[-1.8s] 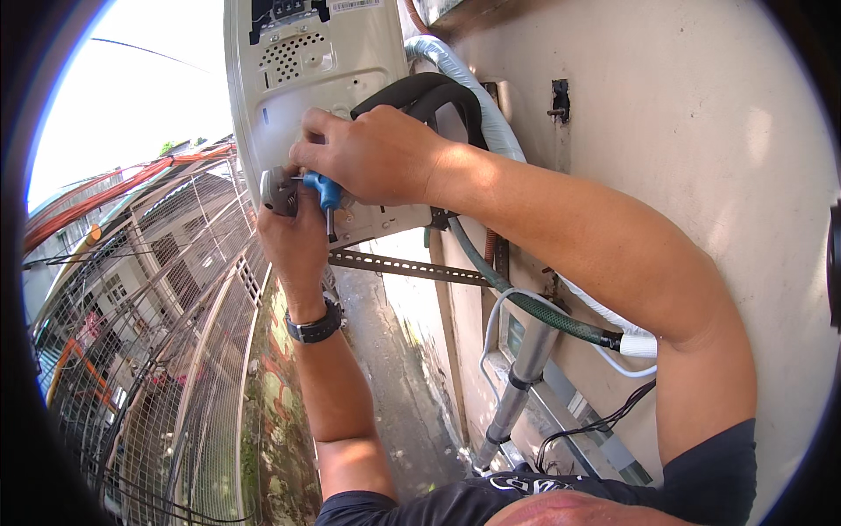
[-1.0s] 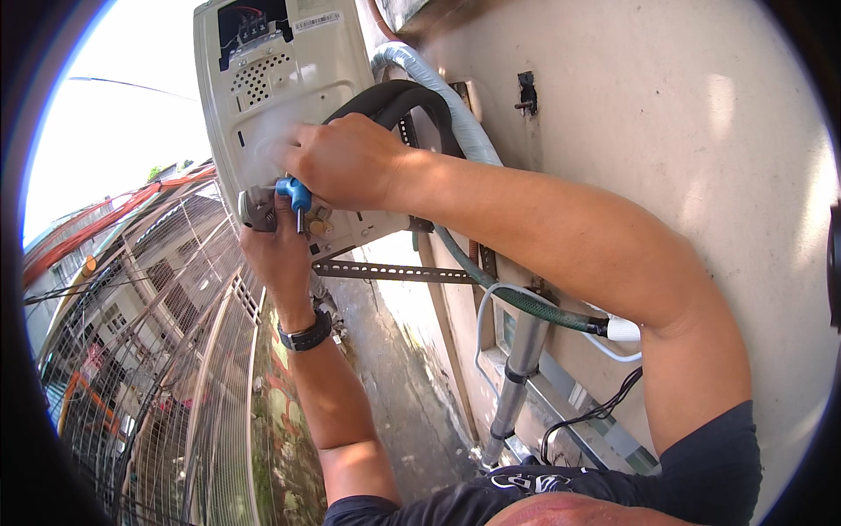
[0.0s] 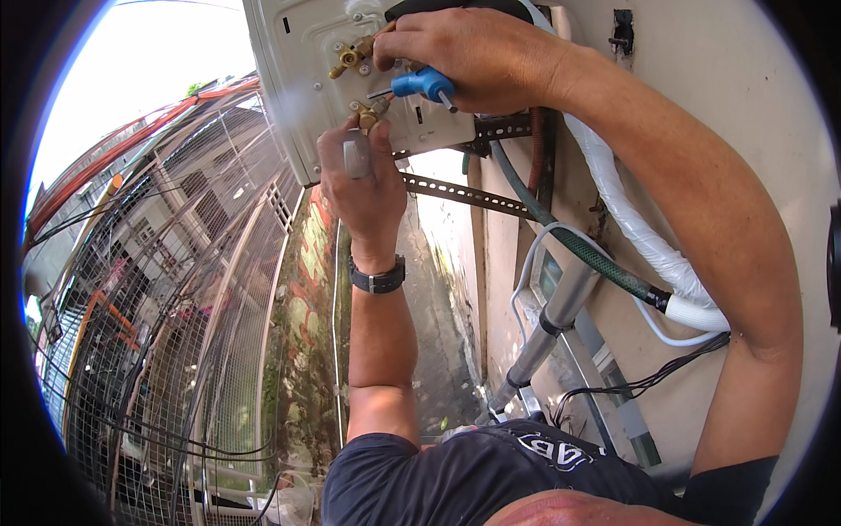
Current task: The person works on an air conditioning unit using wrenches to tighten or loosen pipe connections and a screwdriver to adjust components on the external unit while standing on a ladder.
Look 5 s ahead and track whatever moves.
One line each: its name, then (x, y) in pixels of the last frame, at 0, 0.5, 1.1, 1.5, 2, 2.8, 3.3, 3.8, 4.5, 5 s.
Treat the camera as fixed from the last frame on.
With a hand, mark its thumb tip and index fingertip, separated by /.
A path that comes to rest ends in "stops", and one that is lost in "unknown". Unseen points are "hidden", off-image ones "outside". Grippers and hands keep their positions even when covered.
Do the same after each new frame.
blue T-handle hex key: (424, 84) (425, 105) (420, 109) (418, 110) (420, 115) (369, 138) (560, 126) (686, 274) (621, 518) (608, 511)
silver adjustable wrench: (356, 154) (364, 161) (359, 156) (356, 143) (344, 151) (371, 185) (601, 218) (663, 331) (684, 332) (660, 325)
left hand: (377, 129)/(360, 122) (385, 131)/(369, 125) (384, 123)/(354, 115) (381, 120)/(357, 104) (368, 116)/(366, 115) (355, 135)/(369, 113) (544, 91)/(573, 118) (710, 234)/(720, 219) (680, 326)/(708, 328) (653, 292)/(692, 309)
right hand: (425, 79)/(383, 55) (441, 100)/(389, 79) (416, 106)/(382, 74) (418, 115)/(387, 83) (418, 125)/(379, 89) (410, 122)/(376, 99) (626, 207)/(608, 154) (704, 329)/(723, 288) (623, 515)/(622, 519) (610, 513)/(617, 511)

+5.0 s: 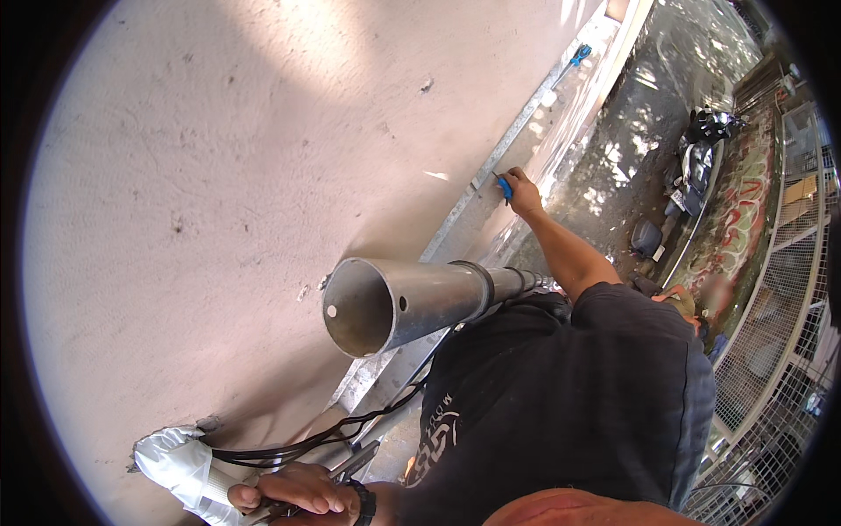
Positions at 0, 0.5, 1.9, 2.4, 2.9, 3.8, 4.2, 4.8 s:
blue T-handle hex key: (505, 188) (511, 186) (534, 136) (483, 191) hidden hidden hidden outside
silver adjustable wrench: (279, 508) (273, 507) outside outside hidden hidden hidden hidden
left hand: outside/(236, 485) outside/(226, 484) outside/(297, 520) outside unknown
right hand: (505, 185)/(500, 177) (505, 183)/(506, 177) (517, 127)/(514, 132) unknown

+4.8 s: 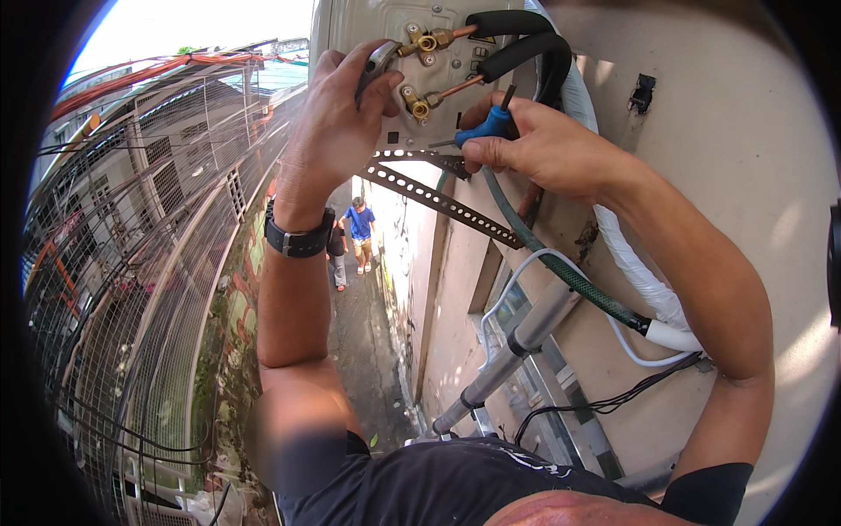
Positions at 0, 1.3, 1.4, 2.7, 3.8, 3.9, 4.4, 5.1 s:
blue T-handle hex key: (489, 126) (455, 116) (451, 115) (415, 99) (387, 113) stops
left hand: (391, 76)/(388, 45) (399, 69)/(389, 42) (389, 66)/(385, 43) (384, 76)/(386, 47) (370, 86)/(384, 46) (372, 88)/(383, 47) (374, 113)/(390, 79) (365, 105)/(385, 73)
right hand: (462, 152)/(473, 127) (435, 140)/(459, 134) (425, 141)/(450, 140) (393, 124)/(439, 100) (395, 137)/(399, 102) (384, 135)/(392, 104) (386, 141)/(422, 170) (398, 146)/(416, 161)

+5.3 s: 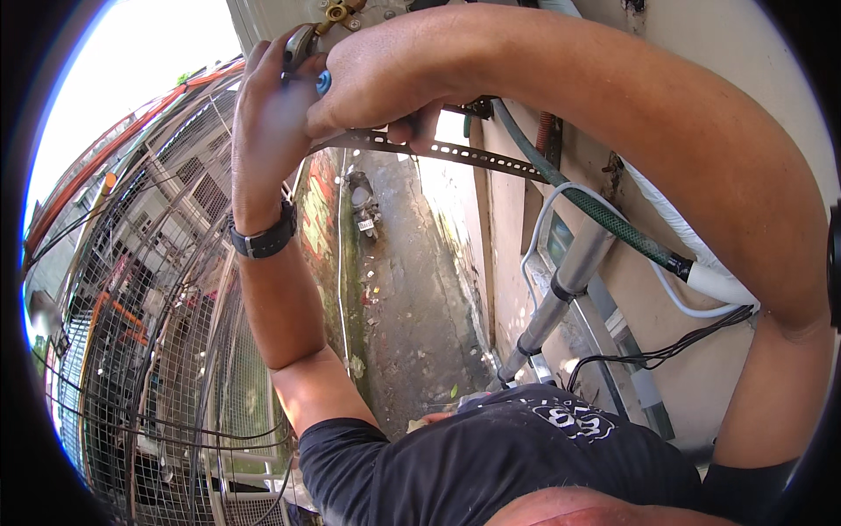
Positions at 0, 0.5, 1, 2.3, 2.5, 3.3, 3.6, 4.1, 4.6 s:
right hand: (342, 120)/(358, 125) (314, 144)/(316, 105) (316, 152)/(327, 131) (392, 124)/(391, 117) (400, 125)/(394, 120) (391, 135)/(359, 110) (384, 146)/(350, 113) (383, 151)/(352, 114) (384, 154)/(352, 117)

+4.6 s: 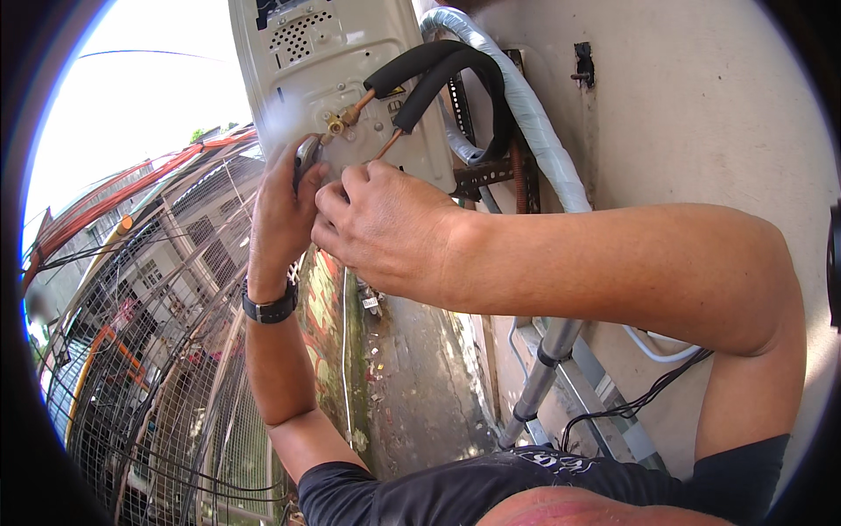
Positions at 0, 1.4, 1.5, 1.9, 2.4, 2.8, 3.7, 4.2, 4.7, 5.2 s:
left hand: (319, 165)/(314, 134) (321, 165)/(318, 142) (320, 165)/(318, 143) (322, 165)/(315, 142) (324, 163)/(315, 141) (322, 163)/(319, 144) (328, 181)/(328, 150) (331, 186)/(326, 164) (326, 175)/(325, 153) (323, 169)/(322, 147)

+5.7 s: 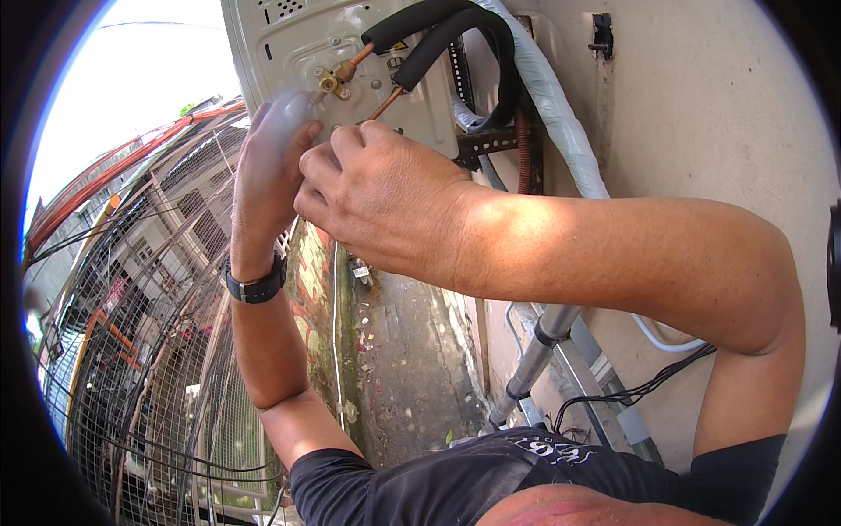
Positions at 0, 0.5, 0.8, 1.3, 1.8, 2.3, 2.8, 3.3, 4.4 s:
blue T-handle hex key: hidden hidden hidden hidden hidden (341, 167) (369, 136) (346, 159) (351, 142)
silver adjustable wrench: (296, 110) (294, 109) (294, 110) (293, 111) (295, 109) (275, 230) (463, 300) (253, 175) (288, 254)
left hand: (315, 136)/(314, 110) (320, 143)/(319, 114) (322, 151)/(320, 121) (322, 150)/(319, 122) (319, 151)/(317, 124) (299, 188)/(321, 173) (415, 225)/(407, 215) (285, 138)/(297, 131) (292, 220)/(307, 212)
right hand: (352, 217)/(332, 184) (355, 218)/(330, 184) (359, 218)/(331, 183) (355, 216)/(331, 183) (354, 212)/(333, 185) (372, 158)/(381, 129) (330, 217)/(339, 208) (403, 130)/(401, 114) (332, 232)/(328, 221)

